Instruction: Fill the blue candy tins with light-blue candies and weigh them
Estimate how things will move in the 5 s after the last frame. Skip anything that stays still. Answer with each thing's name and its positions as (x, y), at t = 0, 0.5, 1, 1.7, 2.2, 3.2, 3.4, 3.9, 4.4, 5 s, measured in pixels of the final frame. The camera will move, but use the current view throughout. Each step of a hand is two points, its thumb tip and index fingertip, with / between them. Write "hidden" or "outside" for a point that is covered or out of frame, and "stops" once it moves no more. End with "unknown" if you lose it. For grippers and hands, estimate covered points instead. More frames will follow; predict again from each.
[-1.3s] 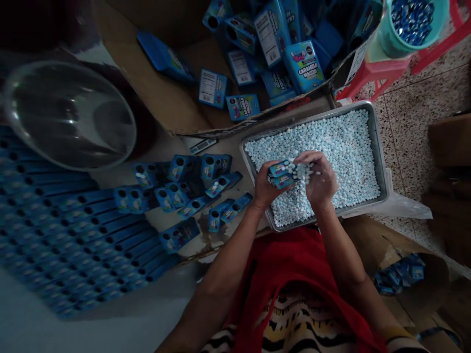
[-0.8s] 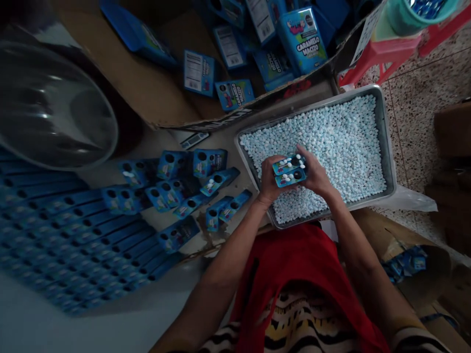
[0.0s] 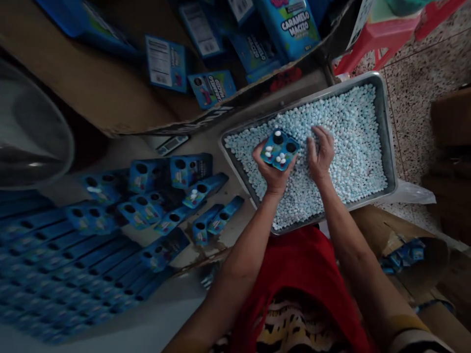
blue candy tin: (282, 142) (277, 165) (283, 171) (272, 166) (275, 173) (259, 164) (268, 164) (273, 161) (245, 178) (116, 246)
blue candy tin: (277, 157) (283, 179) (288, 185) (277, 182) (279, 190) stops
left hand: (296, 156)/(264, 145) (286, 181)/(268, 159) (288, 188)/(280, 168) (289, 187)/(266, 163) (289, 209)/(266, 168) (246, 165)/(248, 159) (258, 161)/(257, 155) (267, 158)/(265, 156) (202, 194)/(214, 187) (86, 248)/(68, 270)
right hand: (312, 139)/(313, 133) (340, 156)/(333, 158) (325, 161)/(306, 171) (293, 207)/(291, 193) (313, 160)/(317, 158) (318, 135)/(317, 147) (319, 105)/(312, 138) (318, 115)/(313, 139) (330, 151)/(336, 162) (323, 157)/(328, 166)

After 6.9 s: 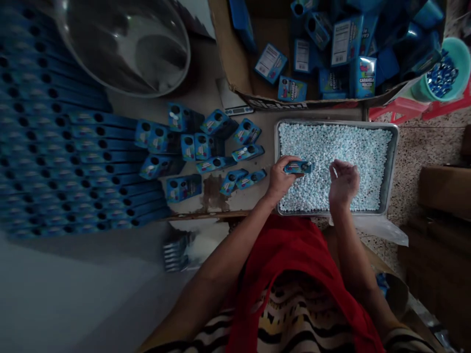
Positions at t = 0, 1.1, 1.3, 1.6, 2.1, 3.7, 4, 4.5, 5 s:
blue candy tin: (298, 168) (202, 194) stops
blue candy tin: (242, 22) (242, 22) (242, 22) (241, 19) (239, 15) (300, 197) (300, 185) (293, 160) (291, 144)
blue candy tin: (318, 30) (318, 30) (318, 30) (315, 17) (296, 5) (319, 198) (305, 172) (289, 148) (284, 137)
left hand: (303, 174)/(302, 163) (194, 194)/(189, 190) (188, 122)/(191, 115) outside (277, 43)/(275, 30) (304, 187)/(307, 185) (305, 187)/(294, 175) (304, 164)/(288, 154) (302, 149)/(277, 137)
right hand: (352, 167)/(339, 168) (310, 157)/(311, 153) (315, 100)/(314, 103) (310, 23)/outside (302, 10)/outside (331, 185)/(323, 173) (313, 199)/(315, 168) (336, 158)/(335, 148) (323, 159)/(322, 150)

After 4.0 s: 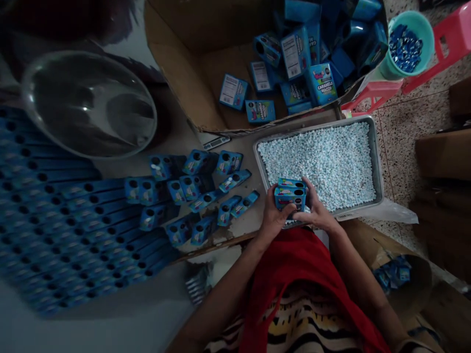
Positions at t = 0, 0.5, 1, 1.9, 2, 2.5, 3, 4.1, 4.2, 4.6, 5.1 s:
blue candy tin: (290, 198) (278, 175) (274, 158) (308, 172) (309, 178) (303, 184) (298, 187) (305, 183) (300, 181) (300, 183) (299, 188)
blue candy tin: (291, 184) (270, 166) (263, 154) (300, 164) (302, 170) (301, 175) (296, 178) (299, 173) (296, 171) (298, 173) (298, 178)
left hand: (293, 201)/(282, 189) (287, 179)/(271, 171) (283, 162)/(257, 156) (318, 180)/(294, 161) (314, 186)/(297, 164) (309, 192)/(300, 170) (306, 192)/(296, 171) (310, 184)/(295, 168) (301, 182)/(294, 167) (296, 185)/(297, 168) (304, 190)/(295, 169)
right hand: (301, 213)/(300, 177) (317, 163)/(315, 153) (307, 165)/(305, 156) unknown

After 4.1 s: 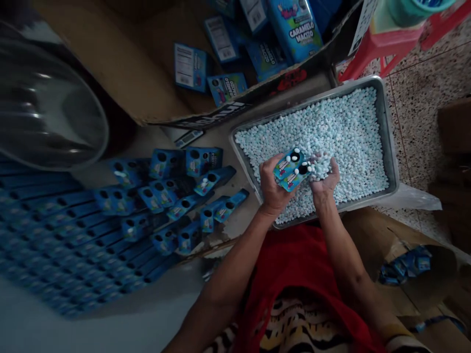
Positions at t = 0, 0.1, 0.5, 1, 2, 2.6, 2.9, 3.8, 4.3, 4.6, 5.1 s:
blue candy tin: (295, 176) (289, 174) (289, 177) (288, 184) (276, 180) (281, 185) (275, 184) (275, 175) stops
blue candy tin: (288, 165) (283, 163) (284, 165) (285, 171) (272, 167) (278, 174) (270, 170) (266, 168) (249, 157) (269, 162) (294, 175)
left hand: (301, 177)/(279, 158) (291, 176)/(278, 157) (285, 180)/(282, 159) (295, 185)/(280, 160) (272, 184)/(269, 163) (284, 181)/(276, 164) (285, 187)/(265, 162) (273, 186)/(267, 161) (262, 162)/(255, 148) (274, 170)/(278, 147) (298, 181)/(299, 161)

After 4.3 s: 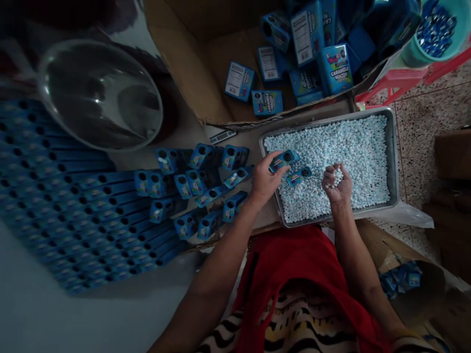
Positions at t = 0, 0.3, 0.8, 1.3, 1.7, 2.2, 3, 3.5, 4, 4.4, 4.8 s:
blue candy tin: (299, 176) (299, 176) (299, 176) (299, 176) (299, 176) (299, 176) (299, 176) (308, 178) (313, 178) (309, 179) (286, 209)
blue candy tin: (283, 161) (307, 167) (322, 178) (305, 184) (234, 180) (244, 157) stops
left hand: (288, 166)/(284, 154) (303, 174)/(310, 156) (320, 185)/(323, 169) (305, 187)/(307, 172) (243, 179)/(228, 172) (249, 160)/(238, 154) (301, 178)/(301, 169) (308, 180)/(310, 170) (307, 183)/(313, 173) (309, 180)/(309, 171) (291, 208)/(286, 200)
right hand: (338, 162)/(339, 169) (370, 142)/(359, 161) (371, 146)/(354, 171) (337, 175)/(336, 177) (328, 182)/(330, 175) (324, 183)/(330, 171) (349, 159)/(340, 169) (341, 157)/(332, 168) (351, 161)/(332, 175) (355, 170)/(345, 174) unknown

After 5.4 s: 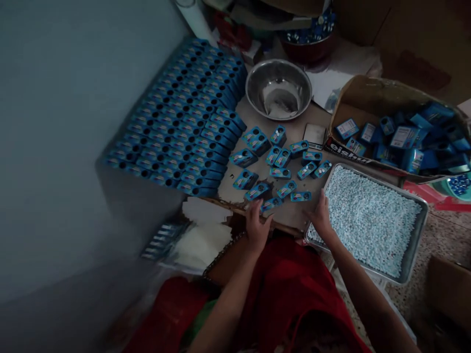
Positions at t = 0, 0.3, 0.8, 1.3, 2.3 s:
small digital pocket scale: (314, 136) (314, 136) (317, 140) (313, 135) (350, 75)
left hand: (270, 211)/(264, 202) (229, 186)/(226, 186) (315, 153)/(324, 129) (309, 146)/(317, 119) (337, 91)/(352, 60)
right hand: (307, 209)/(320, 189) (340, 181)/(338, 177) (330, 183)/(327, 182) (338, 193)/(336, 194) (341, 212)/(340, 220)

